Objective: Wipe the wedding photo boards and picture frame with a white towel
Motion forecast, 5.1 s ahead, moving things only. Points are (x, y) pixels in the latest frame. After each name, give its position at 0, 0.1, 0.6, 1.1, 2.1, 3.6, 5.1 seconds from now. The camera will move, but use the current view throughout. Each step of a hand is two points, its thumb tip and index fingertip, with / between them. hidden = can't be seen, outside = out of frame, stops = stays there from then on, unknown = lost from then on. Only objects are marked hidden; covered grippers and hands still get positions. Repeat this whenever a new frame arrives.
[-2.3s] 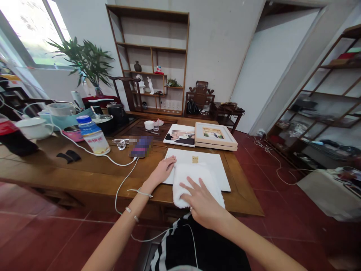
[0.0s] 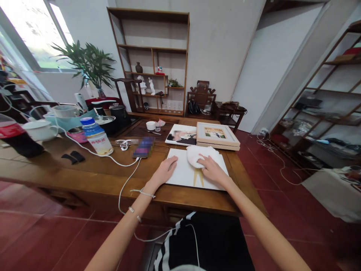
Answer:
white towel: (204, 158) (209, 157) (224, 176) (222, 157) (219, 158) (202, 181) (192, 181)
right hand: (206, 170)/(195, 164) (211, 168)/(200, 161) (225, 191)/(211, 184) (222, 166)/(212, 161) (217, 167)/(207, 161) (199, 196)/(185, 190) (191, 197)/(178, 198)

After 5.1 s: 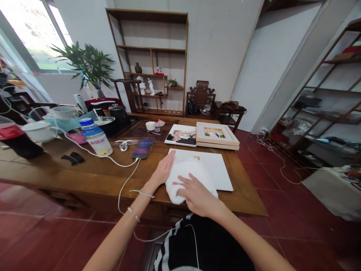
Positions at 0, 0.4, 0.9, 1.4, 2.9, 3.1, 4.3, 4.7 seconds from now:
white towel: (191, 181) (213, 161) (181, 150) (212, 155) (227, 189) (223, 171) (218, 155) (225, 187)
left hand: (173, 160)/(176, 153) (177, 166)/(180, 163) stops
right hand: (190, 197)/(177, 197) (209, 170)/(200, 163) (176, 155)/(169, 153) (210, 160)/(202, 157) (233, 208)/(216, 205) (225, 184)/(212, 179) (217, 165)/(206, 159) (231, 206)/(215, 204)

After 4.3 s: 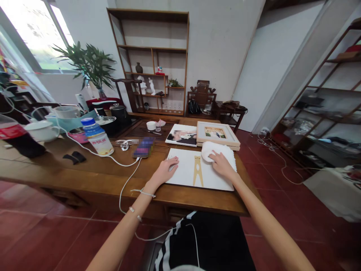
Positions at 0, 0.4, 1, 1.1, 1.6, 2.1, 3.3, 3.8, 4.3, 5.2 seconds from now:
white towel: (218, 155) (226, 187) (211, 161) (212, 165) (210, 163) (205, 175) (206, 172) (189, 176) (201, 159) (222, 156)
left hand: (177, 166)/(180, 163) (177, 166)/(180, 163) (177, 166)/(180, 163) (177, 166)/(180, 163) (177, 166)/(181, 163) (178, 166)/(181, 163) (177, 166)/(181, 163) (174, 160)/(177, 152) (178, 165)/(181, 163) (177, 166)/(181, 163)
right hand: (217, 165)/(207, 159) (232, 206)/(216, 204) (209, 170)/(198, 164) (209, 178)/(197, 172) (209, 175)/(197, 170) (200, 187)/(190, 181) (205, 185)/(192, 181) (187, 192)/(177, 191) (199, 169)/(190, 166) (222, 164)/(212, 161)

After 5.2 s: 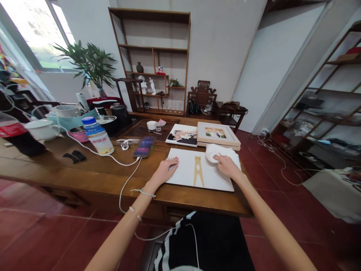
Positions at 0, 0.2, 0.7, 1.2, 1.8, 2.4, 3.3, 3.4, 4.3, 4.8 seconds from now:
white towel: (222, 157) (226, 173) (219, 160) (225, 177) (218, 157) (219, 174) (210, 174) (210, 165) (201, 163) (198, 182)
right hand: (222, 165)/(212, 162) (229, 186)/(216, 182) (222, 170)/(210, 168) (228, 194)/(214, 190) (216, 166)/(207, 159) (220, 190)/(207, 184) (209, 189)/(195, 183) (207, 176)/(196, 170) (199, 175)/(189, 169) (190, 195)/(182, 190)

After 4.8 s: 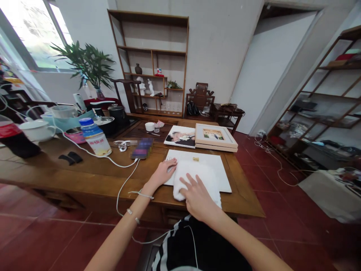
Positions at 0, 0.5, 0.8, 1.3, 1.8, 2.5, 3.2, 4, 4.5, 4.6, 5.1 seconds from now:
white towel: (196, 183) (195, 160) (189, 180) (188, 155) (213, 156) (218, 161) (225, 187) (226, 190) (215, 158) (213, 158) (206, 184)
left hand: (176, 167)/(179, 165) (174, 162)/(177, 154) (173, 161)/(176, 154) (176, 167)/(181, 165) stops
right hand: (188, 196)/(180, 191) (188, 171)/(180, 165) (187, 193)/(178, 194) (182, 160)/(176, 159) (211, 163)/(203, 161) (219, 172)/(209, 169) (230, 205)/(215, 201) (230, 208)/(215, 205) (212, 167)/(203, 161) (208, 166)/(199, 160) (202, 201)/(189, 194)

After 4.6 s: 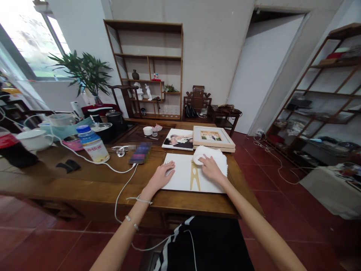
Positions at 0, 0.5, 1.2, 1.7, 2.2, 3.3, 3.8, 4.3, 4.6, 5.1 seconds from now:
white towel: (210, 160) (204, 186) (199, 188) (194, 161) (198, 173) (191, 160) (190, 156) (219, 175) (221, 186) (215, 165)
right hand: (206, 167)/(197, 162) (200, 203)/(187, 197) (195, 203)/(183, 197) (187, 173)/(181, 168) (197, 188)/(187, 183) (194, 168)/(186, 169) (187, 160)/(181, 159) (225, 191)/(214, 191) (229, 201)/(216, 203) (216, 179)/(206, 175)

